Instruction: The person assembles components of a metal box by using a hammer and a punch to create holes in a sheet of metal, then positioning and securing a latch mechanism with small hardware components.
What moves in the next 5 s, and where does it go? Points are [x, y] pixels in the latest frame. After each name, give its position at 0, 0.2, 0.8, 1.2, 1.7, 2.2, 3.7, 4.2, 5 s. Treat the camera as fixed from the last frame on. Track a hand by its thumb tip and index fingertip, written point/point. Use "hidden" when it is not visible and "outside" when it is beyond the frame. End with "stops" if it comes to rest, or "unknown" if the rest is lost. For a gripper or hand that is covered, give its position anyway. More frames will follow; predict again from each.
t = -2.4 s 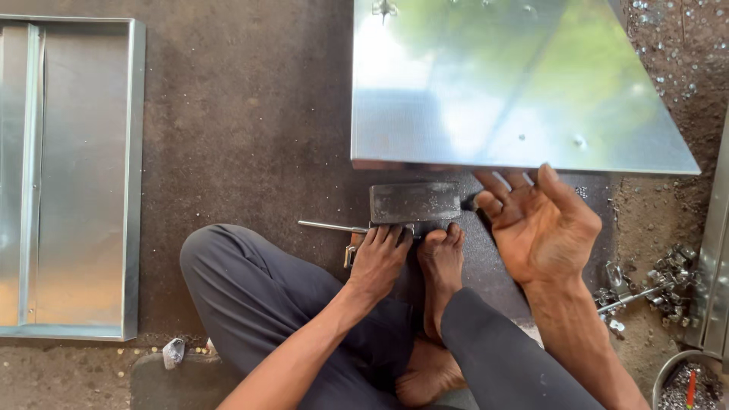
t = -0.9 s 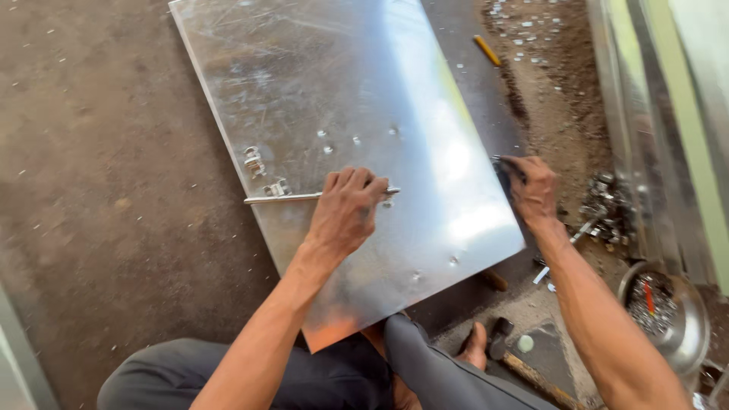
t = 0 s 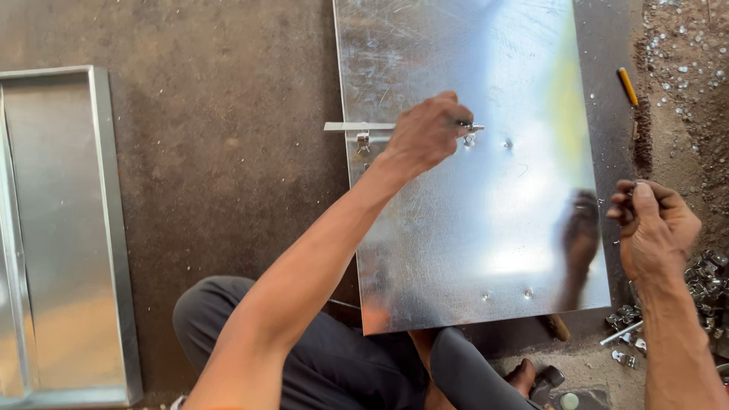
galvanized sheet metal door panel with green rib: [467, 142] [467, 142] [467, 142] [467, 142] [467, 142] [467, 142] [467, 142] [467, 142] [677, 128]
steel sliding latch bolt: [401, 126] [446, 151] [425, 135] [411, 132] [389, 133] [385, 133] [396, 121] [397, 131] [458, 220]
left hand: [462, 125]/[462, 140] [515, 171]/[517, 175] [456, 129]/[458, 140] [444, 125]/[447, 125] [435, 132]/[433, 124] [428, 132]/[430, 124] [436, 124]/[440, 118] [360, 158]/[327, 136] [589, 349]/[662, 178]
right hand: [637, 187]/[633, 184] [623, 161]/[623, 159] [573, 130]/[568, 125] [510, 114]/[506, 109] [444, 115]/[444, 116] [441, 118]/[438, 115] [448, 129]/[478, 106] [450, 139]/[444, 118] [663, 125]/[686, 83]

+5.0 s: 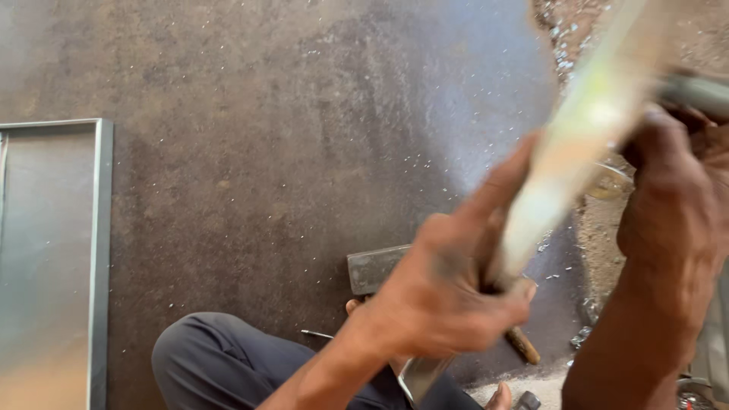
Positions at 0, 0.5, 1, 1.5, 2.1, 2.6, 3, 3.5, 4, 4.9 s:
galvanized sheet metal door panel with green rib: [569, 142] [450, 174] [440, 178] [433, 160] [436, 106] [402, 131] [381, 147] [385, 138] [392, 144] [388, 145]
steel sliding latch bolt: [437, 238] [476, 290] [476, 298] [469, 274] [434, 210] [419, 249] [409, 276] [413, 273] [409, 276] [417, 274]
small wooden-handled hammer: [521, 343] [521, 343] [521, 343] [521, 343] [521, 343] [493, 267] [510, 300] [508, 296] [463, 225] [454, 202]
left hand: [518, 287]/[526, 153] [408, 263]/[432, 247] [406, 244]/[412, 235] [394, 202]/[413, 196] [384, 130]/[406, 126] unknown
right hand: [562, 142]/[571, 114] [476, 235]/[459, 225] [488, 243]/[463, 236] [472, 231]/[451, 222] [400, 240]/[433, 190] [462, 253]/[480, 240] [534, 341]/[542, 334] [538, 360]/[539, 342] [486, 290]/[484, 292] [473, 256]/[479, 276]

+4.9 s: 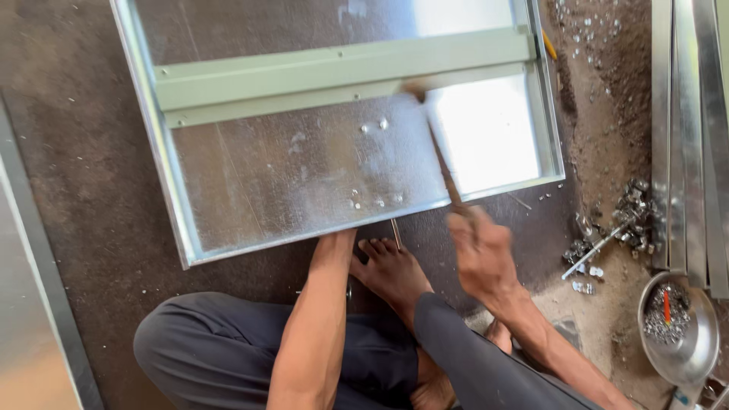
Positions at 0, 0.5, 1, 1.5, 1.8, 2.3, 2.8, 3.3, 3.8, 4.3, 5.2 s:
galvanized sheet metal door panel with green rib: [347, 93] [357, 95] [351, 97] [396, 106] [384, 89] [390, 99] [414, 97] [422, 92] [423, 89] [448, 72] outside
steel sliding latch bolt: [396, 233] [396, 231] [392, 232] [438, 237] [420, 225] [439, 227] [439, 227] [439, 227] [439, 227] [466, 205] hidden
small wooden-handled hammer: [442, 159] [610, 175] [426, 176] [530, 129] [520, 125] [513, 133] [483, 162] [583, 231] [508, 239] [498, 278] [498, 278]
left hand: [326, 166]/[343, 155] [327, 165]/[345, 155] [327, 163]/[346, 154] [368, 173]/[390, 167] [367, 174]/[387, 166] [428, 246]/[442, 205] [380, 203]/[433, 164] [377, 192]/[435, 160] [383, 196]/[437, 158] [428, 187]/[441, 170] [677, 212]/outside
right hand: [461, 213]/[466, 232] [508, 232]/[484, 232] [502, 235]/[488, 236] [517, 201]/[533, 194] [501, 191]/[516, 184] [494, 202]/[513, 188] [483, 221]/[481, 239] [530, 217]/[512, 228] [520, 223]/[505, 230] [517, 290]/[548, 277] outside

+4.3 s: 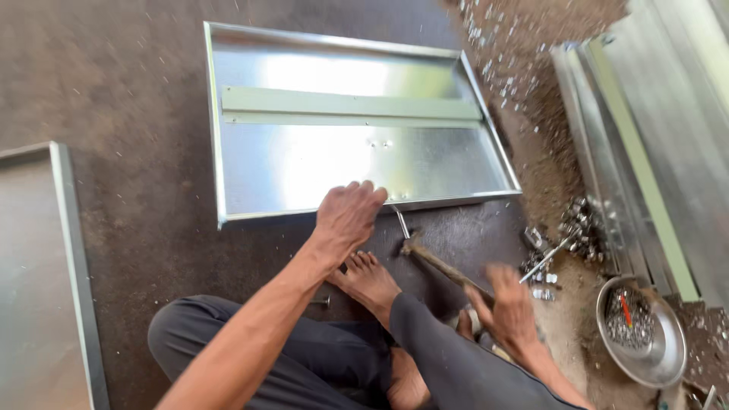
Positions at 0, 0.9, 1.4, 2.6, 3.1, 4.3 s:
galvanized sheet metal door panel with green rib: [355, 125] outside outside hidden hidden hidden
galvanized sheet metal door panel with silver rib: [41, 279] [41, 279] [41, 279] [41, 279] outside [350, 122]
rectangular iron anvil block: hidden [327, 139] [327, 139] [327, 139] [355, 149] hidden
left hand: [366, 214]/[373, 198] [422, 160]/[441, 127] [302, 237]/[307, 217] [129, 267]/[78, 268] [101, 310]/[60, 330] [315, 226]/[306, 228]
right hand: [471, 288]/[492, 269] [726, 219]/outside outside [350, 258]/[359, 240] [368, 175]/[385, 146] [475, 173]/[475, 177]

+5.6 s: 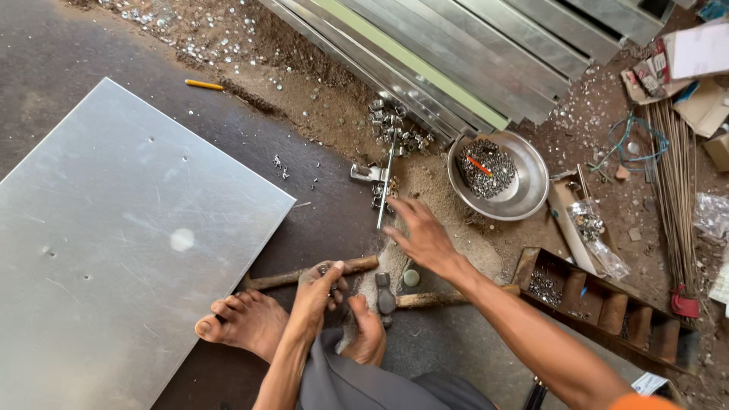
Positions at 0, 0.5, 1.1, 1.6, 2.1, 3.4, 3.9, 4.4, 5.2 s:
small wooden-handled hammer: [305, 274] [305, 274] [305, 274] [305, 274] [305, 274] [305, 274] [299, 280] [385, 253] [391, 274]
handful of small steel latch brackets: [330, 281] [316, 284] [308, 280] [310, 287] [312, 289] [324, 293] [259, 310] [297, 251] [294, 251]
left hand: [340, 264]/[348, 272] [326, 265]/[333, 268] [321, 264]/[327, 265] [323, 264]/[328, 264] [321, 267]/[327, 266] [348, 277]/[346, 264] [275, 298]/[268, 288] [294, 254]/[296, 249] [299, 250]/[298, 246]
right hand: [382, 230]/[386, 203] [444, 209]/[447, 205] [385, 223]/[392, 210] [387, 177]/[397, 148] [399, 178]/[414, 152] [547, 207]/[550, 205] [317, 284]/[313, 257] [388, 278]/[383, 258] [404, 284]/[392, 262]

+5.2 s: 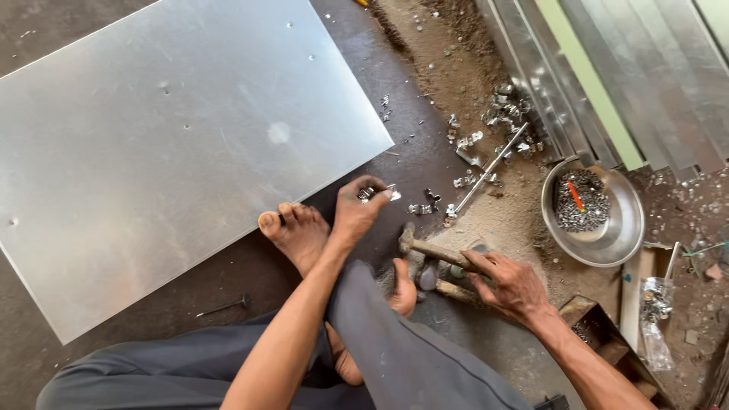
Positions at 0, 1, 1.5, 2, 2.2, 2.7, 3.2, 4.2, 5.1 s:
steel sliding latch bolt: [490, 169] [490, 169] [496, 170] [507, 162] [498, 112] [288, 157] [293, 222] [280, 153] [258, 203]
handful of small steel latch brackets: [374, 194] [379, 209] [386, 202] [168, 200] [158, 190] [158, 190] [158, 190] [202, 185] [212, 230]
left hand: [385, 196]/[384, 191] [381, 193]/[392, 188] [375, 184]/[392, 186] [160, 216]/[138, 195] [133, 222]/[122, 205] [151, 230]/[140, 223] [128, 208]/[117, 185] [199, 199]/[188, 183] [206, 245]/[195, 226]
right hand: [470, 272]/[467, 247] [460, 208]/[461, 191] [480, 165]/[495, 142] [512, 164]/[515, 160] [469, 150]/[469, 145] [228, 196]/[226, 195] [252, 211]/[242, 214] [236, 183]/[225, 176] [234, 209]/[225, 199]

